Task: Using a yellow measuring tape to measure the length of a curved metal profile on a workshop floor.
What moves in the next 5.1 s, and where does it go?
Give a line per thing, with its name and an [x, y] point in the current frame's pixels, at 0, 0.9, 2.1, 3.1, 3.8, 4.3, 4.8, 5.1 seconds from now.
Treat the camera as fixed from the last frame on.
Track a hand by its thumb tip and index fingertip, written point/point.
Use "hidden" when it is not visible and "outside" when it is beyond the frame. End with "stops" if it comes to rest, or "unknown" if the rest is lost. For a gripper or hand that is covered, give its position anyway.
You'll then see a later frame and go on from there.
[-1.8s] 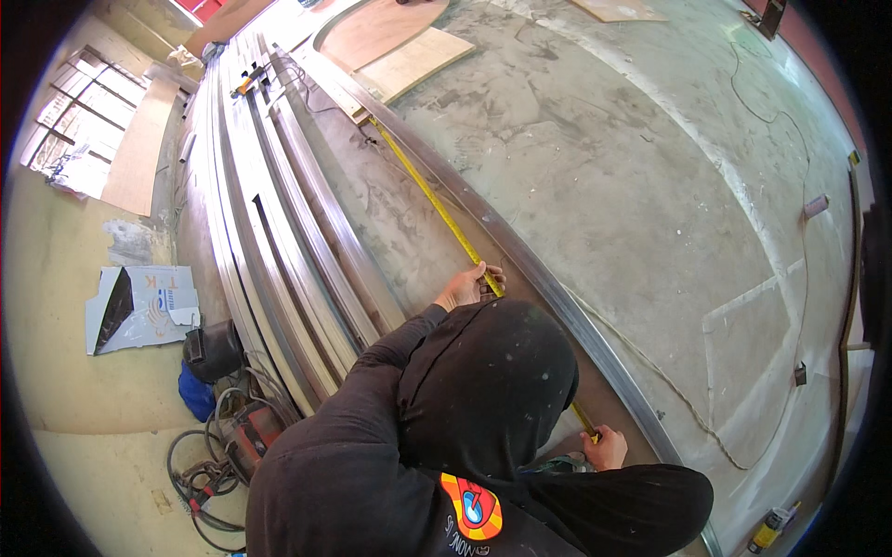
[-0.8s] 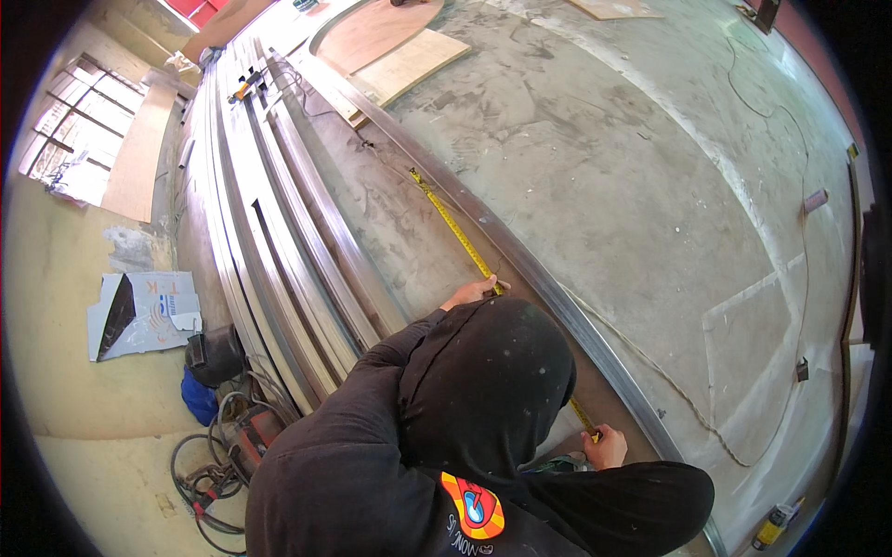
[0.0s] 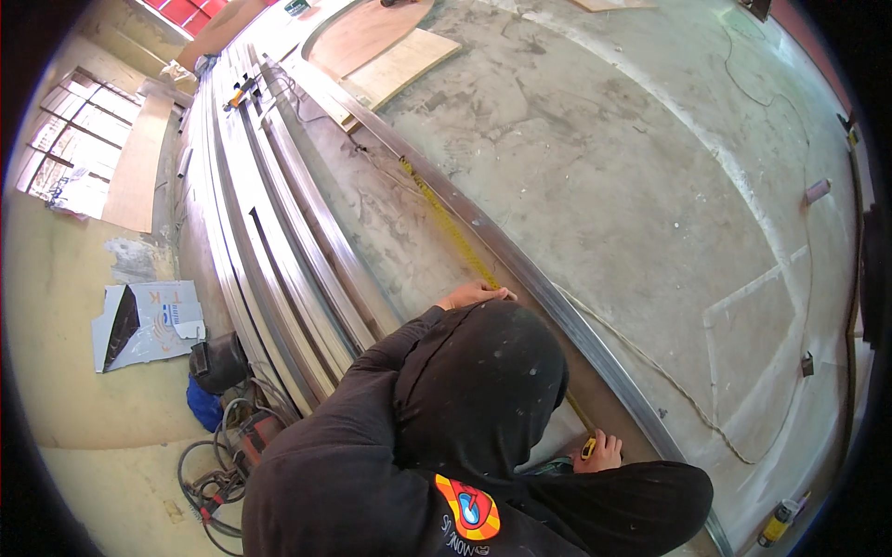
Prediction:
yellow measuring tape: [588, 447] outside [160, 279] [182, 90] [179, 57] [186, 52] [216, 13] outside
left hand: [510, 292]/[511, 305] [621, 390]/[618, 410] [172, 255]/[169, 261] [192, 79]/[195, 83] [188, 53]/[191, 55] [194, 46]/[197, 51] [208, 45]/[210, 47] outside
right hand: [576, 452]/[601, 434] outside/[680, 505] [574, 16]/[597, 28] outside outside outside outside [264, 8]/[269, 6]

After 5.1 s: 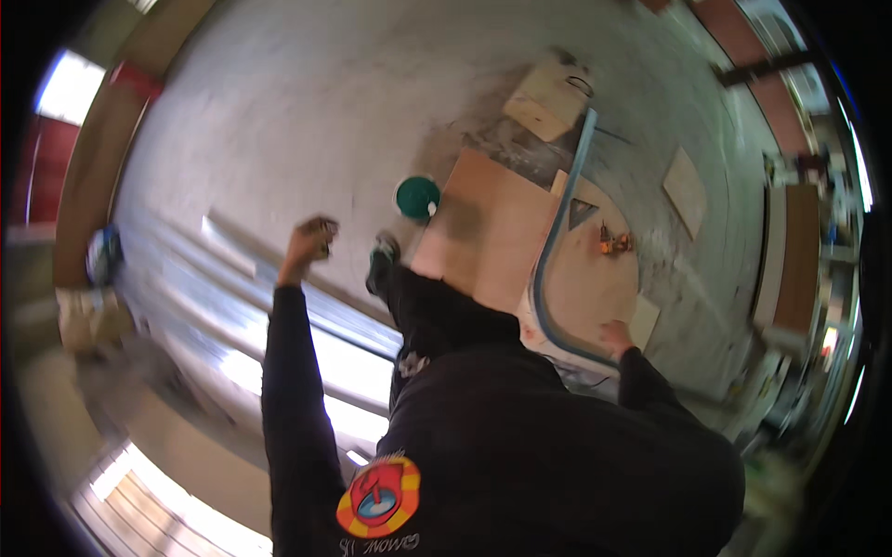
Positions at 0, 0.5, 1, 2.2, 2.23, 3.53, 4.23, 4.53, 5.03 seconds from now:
yellow measuring tape: [325, 240] [274, 255] [318, 184] [370, 170] [370, 167] [371, 176] [381, 173] [387, 166] [383, 165]
left hand: [324, 237]/[328, 234] [299, 242]/[297, 253] [339, 187]/[343, 193] [396, 184]/[388, 158] [398, 179]/[390, 152] [397, 170]/[385, 178] [405, 173]/[401, 173] [409, 169]/[408, 167] [409, 163]/[400, 169]
right hand: [594, 335]/[595, 330] [465, 291]/[465, 295] [376, 331]/[377, 336] [371, 287]/[366, 285] [376, 286]/[371, 284] [405, 283]/[399, 268] stops

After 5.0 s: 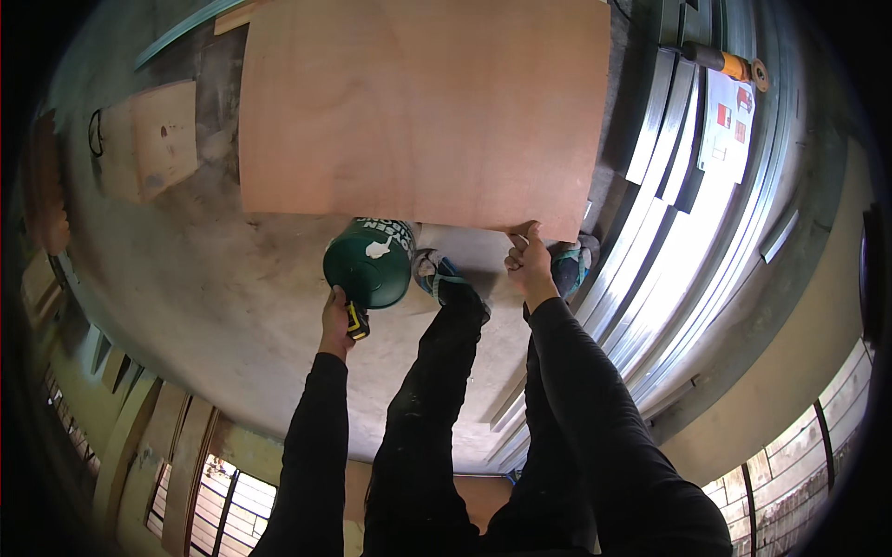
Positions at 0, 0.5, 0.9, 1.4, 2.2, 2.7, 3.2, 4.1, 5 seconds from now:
yellow measuring tape: [358, 322] [356, 318] [356, 319] [355, 318] [358, 318] [347, 313] [343, 314] [333, 307] hidden
left hand: [338, 284]/[354, 285] [339, 282]/[357, 285] [338, 282]/[356, 286] [340, 281]/[356, 285] [340, 279]/[353, 280] [329, 273]/[339, 272] [325, 271]/[335, 269] [321, 266]/[337, 276] [338, 283]/[319, 251]
right hand: [539, 223]/[518, 229] [537, 217]/[511, 228] [531, 221]/[517, 228] [507, 246]/[502, 250] [491, 220]/[483, 221] [490, 221]/[482, 222] [494, 219]/[484, 218] [493, 210]/[482, 213] [506, 218]/[499, 223]

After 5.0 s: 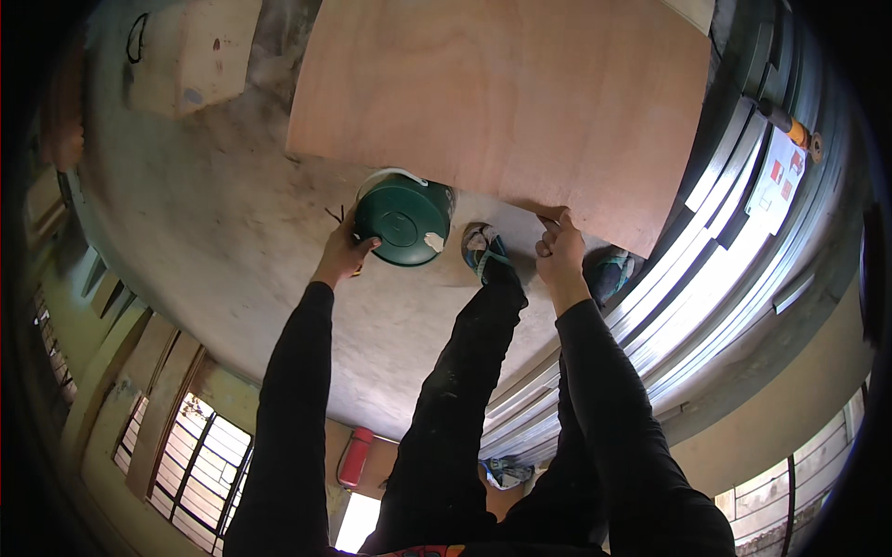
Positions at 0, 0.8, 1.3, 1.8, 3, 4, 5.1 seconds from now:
yellow measuring tape: hidden [379, 272] [388, 275] [376, 268] [362, 260] [370, 260] [380, 266]
green paint can: [403, 219] [406, 223] [407, 221] [401, 217] [394, 215] [378, 213] [386, 212]
rectangular reddish plywood sheet: [499, 100] [494, 95] [494, 83] [497, 80] [498, 85] [486, 71] [482, 65]
left hand: [376, 241]/[362, 204] [358, 216]/[388, 236] [364, 222]/[389, 238] [359, 215]/[376, 223] [351, 200]/[360, 210] [342, 207]/[376, 225] [355, 212]/[398, 231]
right hand: [567, 211]/[557, 214] [558, 214]/[549, 217] [559, 217]/[550, 219] [554, 215]/[545, 219] [558, 212]/[551, 218] [538, 208]/[531, 211] [536, 211]/[529, 211]

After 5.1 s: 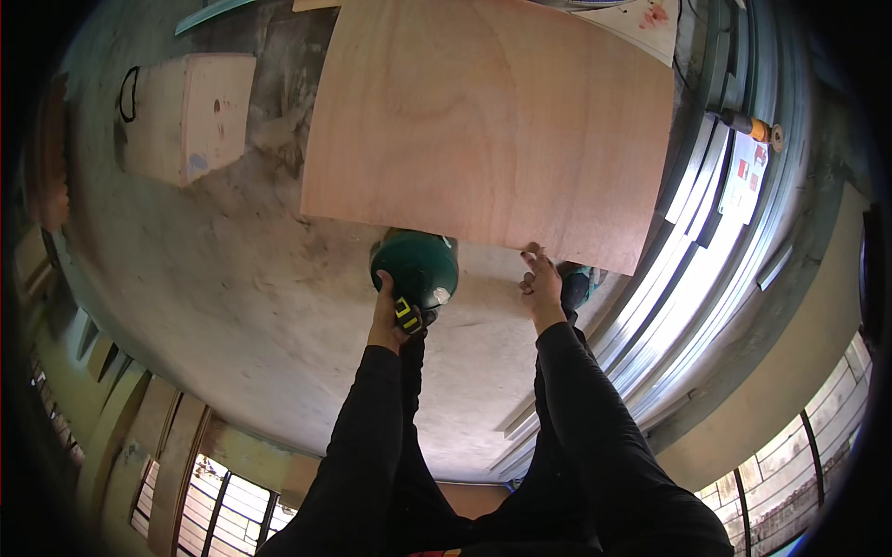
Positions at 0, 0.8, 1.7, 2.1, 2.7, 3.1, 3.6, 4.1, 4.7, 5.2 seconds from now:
yellow measuring tape: [407, 316] [395, 325] [340, 464] [249, 481] [151, 418] [112, 358] [93, 292] hidden hidden hidden
rectangular reddish plywood sheet: [488, 125] [504, 115] stops
left hand: [379, 269]/[417, 281] [380, 279]/[406, 295] [355, 487]/[351, 439] [260, 463]/[265, 460] [150, 412]/[160, 417] [108, 347]/[118, 355] [92, 290]/[97, 293] unknown
right hand: [541, 248]/[533, 248] [506, 302]/[501, 303] [338, 472]/[356, 453] [309, 446]/[319, 438] [209, 364]/[208, 368] [110, 301]/[113, 296] [57, 160]/[57, 155] unknown

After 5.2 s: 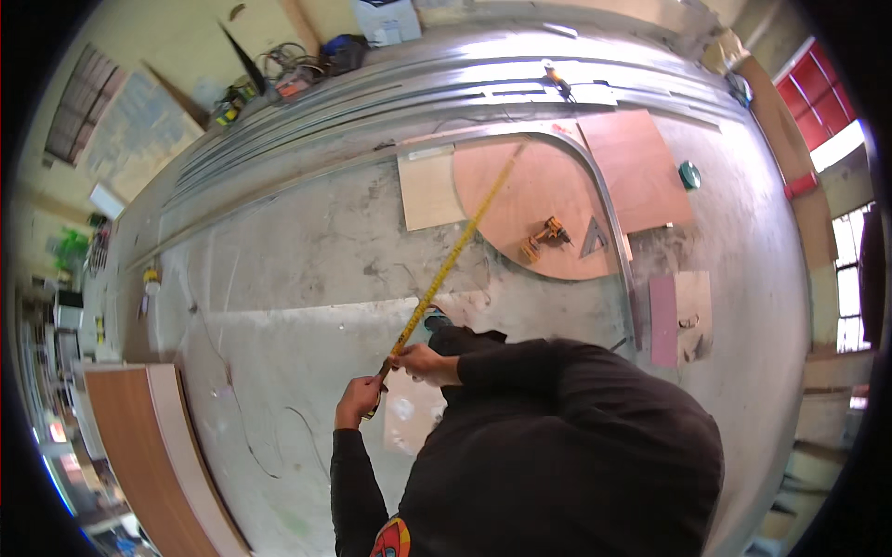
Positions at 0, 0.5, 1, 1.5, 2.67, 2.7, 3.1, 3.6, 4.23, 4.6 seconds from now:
yellow measuring tape: [374, 397] [230, 346] [241, 183] [276, 118] [192, 148] [194, 148] [234, 144] [288, 147] [334, 120] [358, 102]
left hand: [380, 373]/[383, 389] [250, 345]/[254, 358] [255, 171]/[255, 180] [290, 109]/[290, 117] [291, 98]/[288, 101] [290, 102]/[286, 105] [280, 121]/[281, 125] [370, 67]/[369, 71] [455, 74]/[455, 74] [480, 98]/[489, 97]
right hand: [387, 355]/[391, 367] [325, 192]/[324, 200] [246, 171]/[266, 170] [271, 107]/[288, 110] [198, 154]/[201, 160] [200, 153]/[203, 159] [235, 140]/[239, 147] [291, 142]/[294, 149] [335, 117]/[340, 123] [357, 100]/[362, 106]

